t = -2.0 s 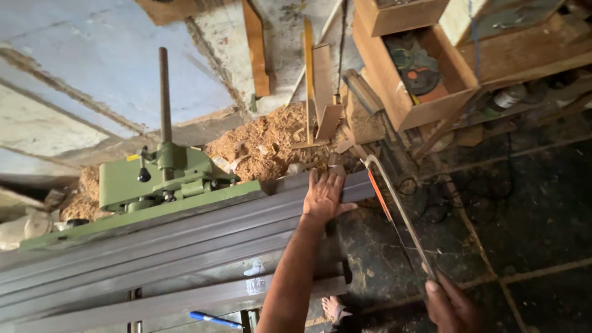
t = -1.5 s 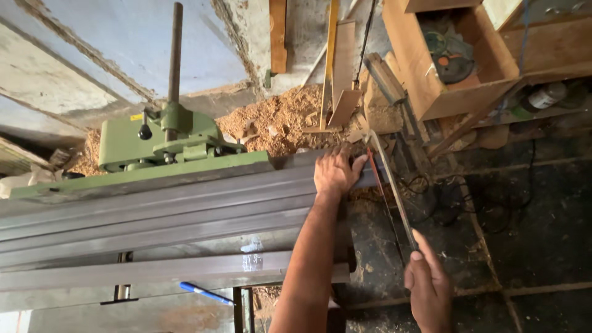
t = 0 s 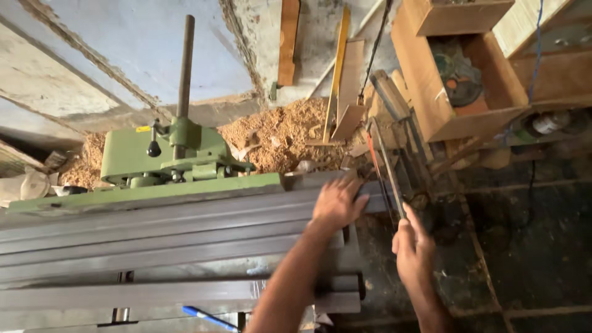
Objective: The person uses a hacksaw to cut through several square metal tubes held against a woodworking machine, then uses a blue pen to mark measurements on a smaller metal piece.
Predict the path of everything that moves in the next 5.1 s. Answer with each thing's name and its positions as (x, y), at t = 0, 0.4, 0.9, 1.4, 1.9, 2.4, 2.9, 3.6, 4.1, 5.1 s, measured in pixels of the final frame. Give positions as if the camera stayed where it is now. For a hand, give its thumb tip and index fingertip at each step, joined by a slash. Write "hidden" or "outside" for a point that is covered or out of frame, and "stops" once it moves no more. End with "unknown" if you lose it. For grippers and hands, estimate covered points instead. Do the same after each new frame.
hacksaw with orange blade: (388, 173) (389, 173) (391, 172) (388, 166) (390, 166) (390, 164) (388, 160) (404, 207) (405, 215) (401, 206)
left hand: (369, 197)/(360, 176) (339, 201)/(318, 181) stops
right hand: (404, 219)/(402, 202) (405, 223)/(405, 206) (404, 228)/(406, 211) (402, 218)/(403, 201) (407, 218)/(408, 200) (405, 216)/(405, 200) (401, 215)/(402, 200) (414, 226)/(415, 210) (414, 240)/(412, 223) (414, 244)/(414, 229)

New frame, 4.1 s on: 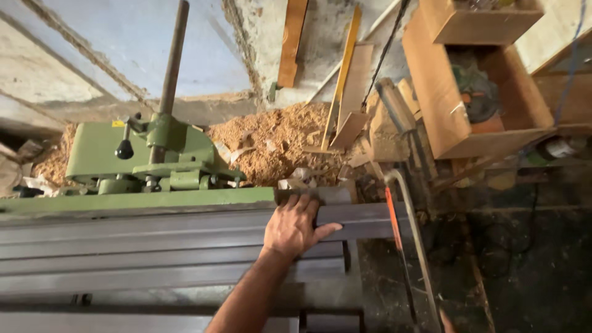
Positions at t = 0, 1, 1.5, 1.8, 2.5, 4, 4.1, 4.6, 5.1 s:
hacksaw with orange blade: (413, 248) (410, 238) (407, 212) (406, 232) (398, 180) (395, 168) (404, 218) (404, 232) (396, 247)
right hand: (423, 278)/(421, 257) (424, 285)/(424, 266) (423, 273)/(423, 256) (421, 281)/(423, 261) (412, 252)/(415, 233) (409, 242)/(412, 223) (416, 278)/(420, 259) (414, 289)/(419, 271) (403, 275)/(408, 255)

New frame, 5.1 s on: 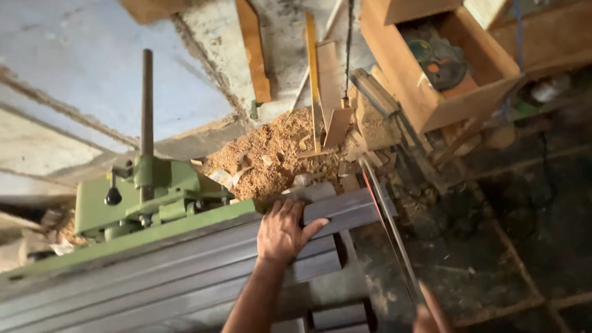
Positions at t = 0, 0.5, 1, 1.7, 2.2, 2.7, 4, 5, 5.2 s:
hacksaw with orange blade: (391, 231) (397, 194) (383, 202) (394, 232) (396, 227) (395, 216) (374, 162) (380, 167) (385, 191)
right hand: (403, 258)/(405, 237) (423, 281)/(426, 259) (411, 275)/(412, 252) (427, 303)/(426, 282) (425, 289)/(423, 274) (417, 275)/(418, 256) (399, 219)/(397, 203) (409, 234)/(409, 216) (410, 249)/(413, 229)

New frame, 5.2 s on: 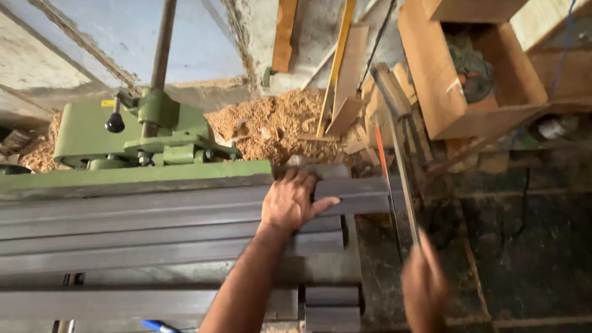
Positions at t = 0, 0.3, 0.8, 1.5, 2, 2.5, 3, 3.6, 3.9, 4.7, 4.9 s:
hacksaw with orange blade: (401, 180) (402, 150) (403, 158) (398, 172) (392, 132) (409, 221) (411, 219) (408, 215) (388, 137) (407, 199) (391, 131)
right hand: (415, 242)/(421, 223) (414, 208)/(417, 191) (418, 221)/(420, 203) (408, 235)/(410, 216) (407, 191)/(408, 170) (420, 249)/(419, 228) (417, 255)/(417, 234) (417, 253)/(419, 233) (404, 195)/(406, 177) (427, 265)/(425, 246) (409, 199)/(409, 181)

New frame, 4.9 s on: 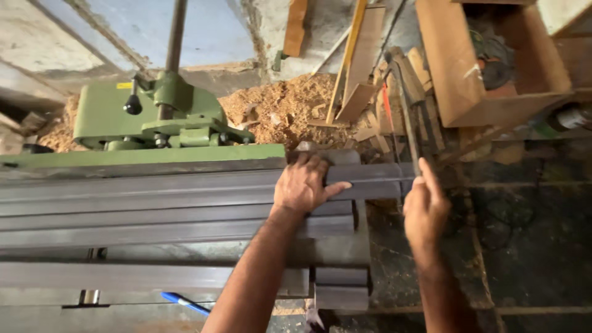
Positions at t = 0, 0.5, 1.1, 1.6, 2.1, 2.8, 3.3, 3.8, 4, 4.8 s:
hacksaw with orange blade: (404, 120) (402, 132) (401, 131) (400, 133) (396, 120) (410, 180) (406, 178) (404, 174) (409, 185) (399, 159)
right hand: (420, 188)/(420, 170) (412, 199)/(415, 179) (410, 199)/(413, 179) (409, 196)/(412, 177) (413, 171)/(410, 158) (430, 245)/(426, 226) (424, 242)/(424, 224) (413, 244)/(421, 225) (423, 257)/(424, 238) (414, 223)/(417, 203)

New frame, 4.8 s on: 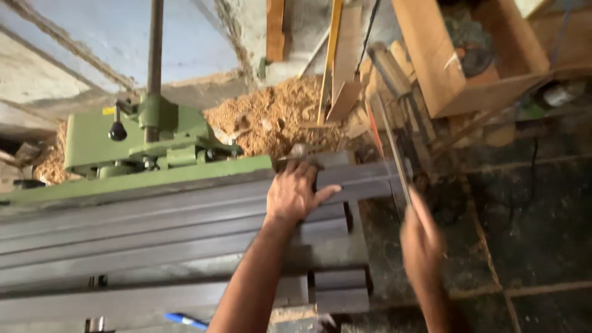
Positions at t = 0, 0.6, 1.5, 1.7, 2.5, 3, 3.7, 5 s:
hacksaw with orange blade: (391, 153) (409, 188) (398, 128) (412, 198) (406, 114) (408, 114) (416, 189) (406, 113)
right hand: (411, 216)/(412, 197) (432, 262)/(433, 242) (416, 201)/(416, 181) (420, 273)/(416, 263) (423, 183)/(423, 162) (425, 184)/(423, 166) (425, 268)/(421, 279) (423, 187)/(423, 168)

